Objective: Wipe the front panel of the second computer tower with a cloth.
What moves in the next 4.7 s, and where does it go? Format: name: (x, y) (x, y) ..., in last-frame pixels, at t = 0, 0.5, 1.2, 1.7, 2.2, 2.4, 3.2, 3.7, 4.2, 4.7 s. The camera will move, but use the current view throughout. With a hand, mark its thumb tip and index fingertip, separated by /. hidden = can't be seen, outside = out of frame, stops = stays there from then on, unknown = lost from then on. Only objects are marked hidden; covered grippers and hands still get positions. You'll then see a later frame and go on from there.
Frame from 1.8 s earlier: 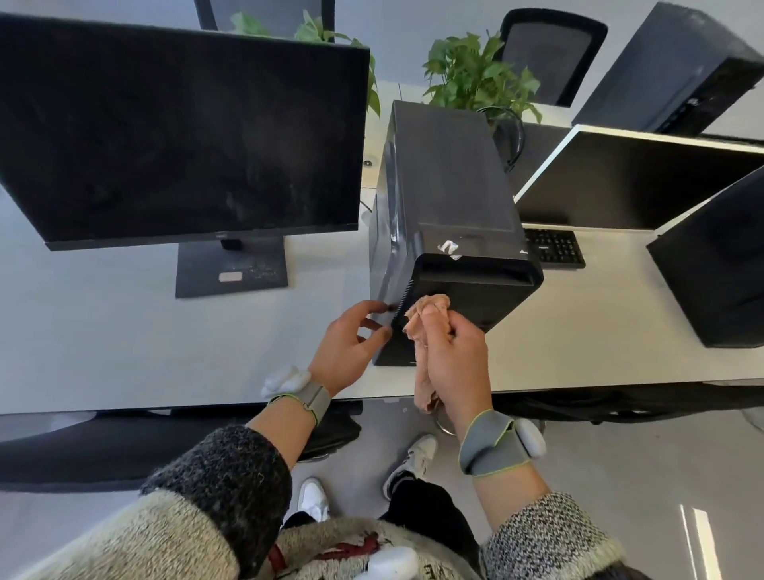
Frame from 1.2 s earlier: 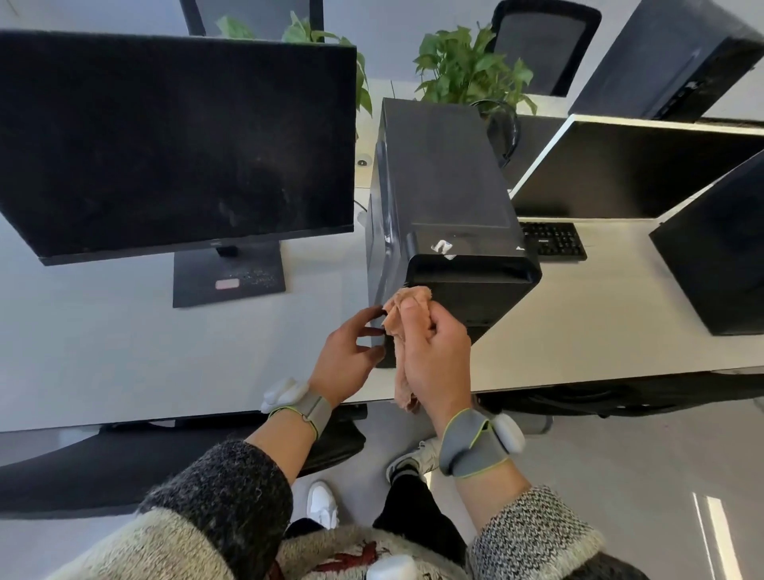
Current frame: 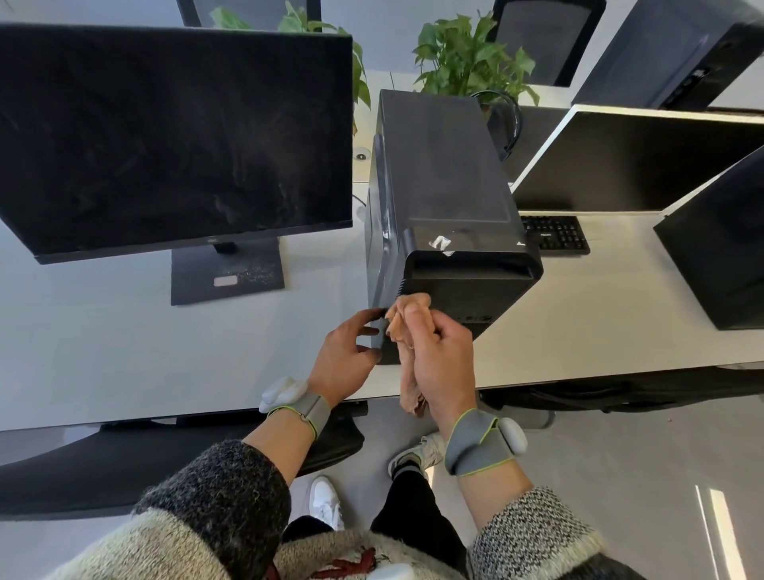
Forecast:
peach cleaning cloth: (402, 323) (410, 335) (427, 318) (427, 327) (426, 335) (432, 328) (446, 329) (453, 336) (466, 333) (485, 327)
right hand: (412, 304)/(395, 324) (419, 312)/(402, 334) (440, 298)/(422, 319) (435, 306)/(420, 328) (437, 315)/(420, 336) (445, 310)/(426, 328) (460, 312)/(441, 327) (467, 318)/(451, 338) (485, 319)/(471, 343) (504, 317)/(489, 343)

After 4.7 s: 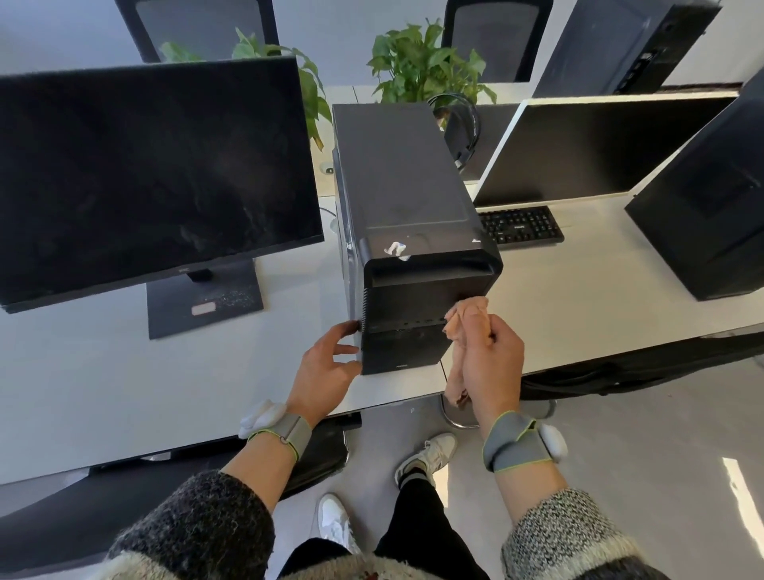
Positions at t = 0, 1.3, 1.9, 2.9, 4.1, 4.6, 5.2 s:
peach cleaning cloth: (457, 325) (416, 342) (400, 352) (371, 361) (378, 360) (380, 352) (390, 351)
right hand: (474, 313)/(463, 340) (432, 328)/(419, 338) (415, 338)/(408, 359) (379, 344)/(372, 366) (385, 344)/(377, 362) (386, 339)/(379, 355) (399, 339)/(391, 358)

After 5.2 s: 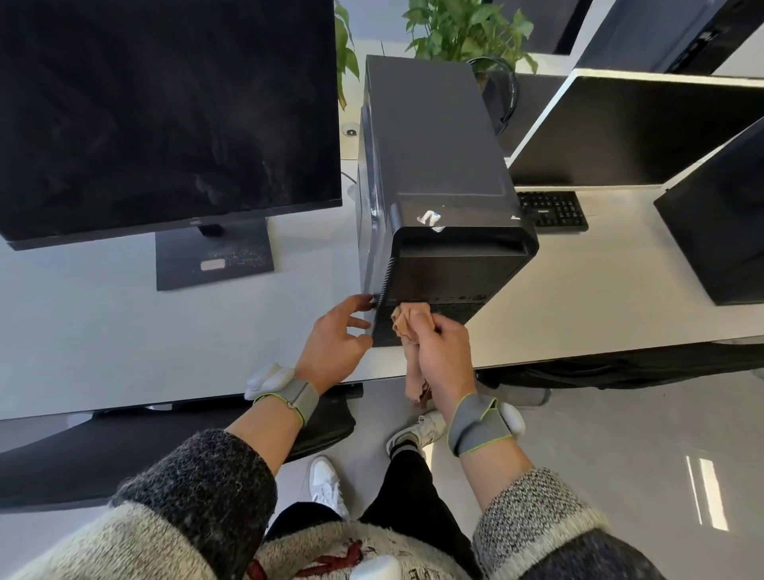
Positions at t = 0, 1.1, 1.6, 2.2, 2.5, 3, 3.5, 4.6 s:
peach cleaning cloth: (405, 326) (417, 328) (424, 337) (430, 330) (436, 331) (431, 335) (414, 335) (445, 332)
right hand: (415, 315)/(405, 333) (426, 313)/(412, 326) (428, 321)/(419, 333) (438, 319)/(429, 335) (443, 317)/(434, 333) (436, 319)/(431, 334) (425, 324)/(416, 340) (457, 320)/(450, 339)

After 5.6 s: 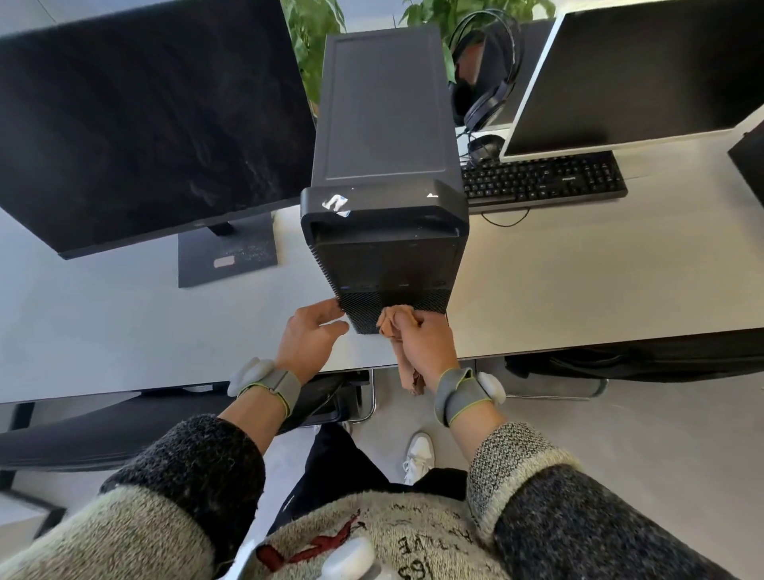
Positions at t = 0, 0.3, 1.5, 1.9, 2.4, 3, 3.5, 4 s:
peach cleaning cloth: (390, 326) (429, 327) (416, 330) (410, 329) (394, 335) (379, 326) (377, 334) (362, 322)
right hand: (399, 312)/(390, 333) (444, 315)/(431, 326) (427, 315)/(413, 327) (422, 315)/(411, 332) (400, 319)/(392, 335) (387, 316)/(378, 332) (379, 319)/(374, 341) (373, 309)/(363, 328)

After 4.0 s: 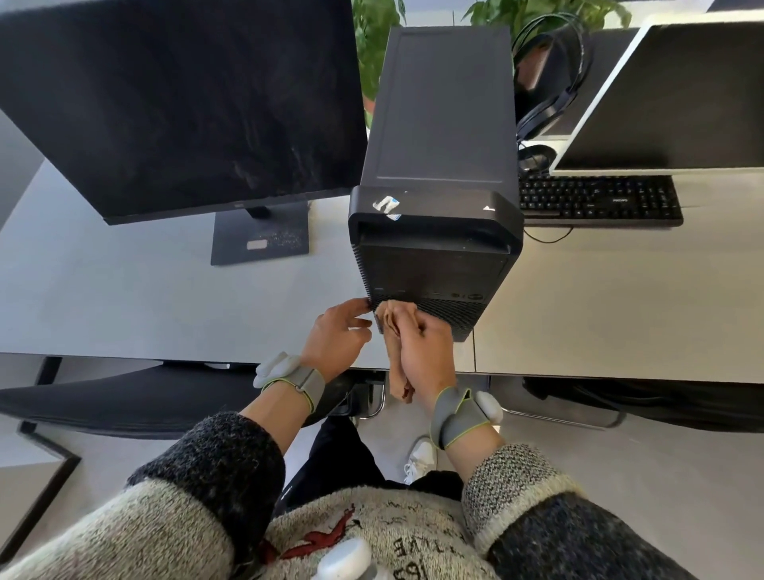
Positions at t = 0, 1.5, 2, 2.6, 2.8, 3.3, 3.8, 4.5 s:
peach cleaning cloth: (389, 325) (379, 340) (381, 344) (379, 340) (381, 348) (386, 352) (382, 346) (398, 350)
left hand: (362, 333)/(369, 301) (340, 346)/(365, 313) (342, 351)/(363, 315) (345, 349)/(366, 314) (344, 350)/(365, 315) (345, 350)/(366, 316) (350, 350)/(369, 315) (351, 350)/(368, 316)
right hand: (402, 313)/(390, 331) (384, 326)/(379, 343) (381, 328)/(380, 345) (381, 327)/(374, 341) (384, 337)/(377, 345) (389, 339)/(382, 346) (388, 326)/(378, 338) (400, 334)/(396, 340)

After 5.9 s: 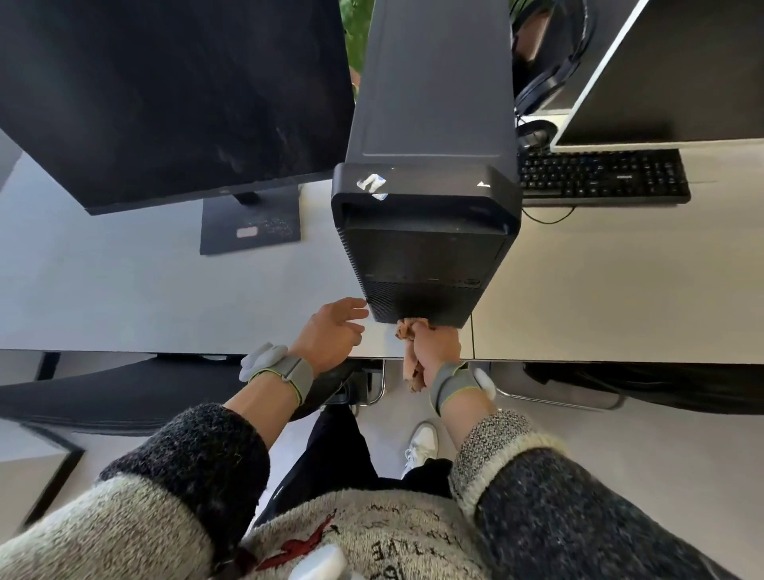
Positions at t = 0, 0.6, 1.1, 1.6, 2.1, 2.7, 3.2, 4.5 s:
peach cleaning cloth: (407, 340) (419, 335) (428, 337) (443, 341) (449, 342) (449, 316) (492, 268) (379, 244)
left hand: (350, 340)/(365, 305) (350, 339)/(366, 307) (351, 339)/(366, 308) (349, 341)/(367, 310) (352, 341)/(366, 309) (348, 325)/(357, 291) (347, 287)/(361, 254) (304, 237)/(319, 217)
right hand: (418, 323)/(413, 330) (429, 325)/(420, 337) (437, 326)/(426, 335) (455, 334)/(444, 343) (464, 335)/(453, 348) (462, 291)/(442, 313) (502, 260)/(493, 283) (386, 234)/(379, 255)

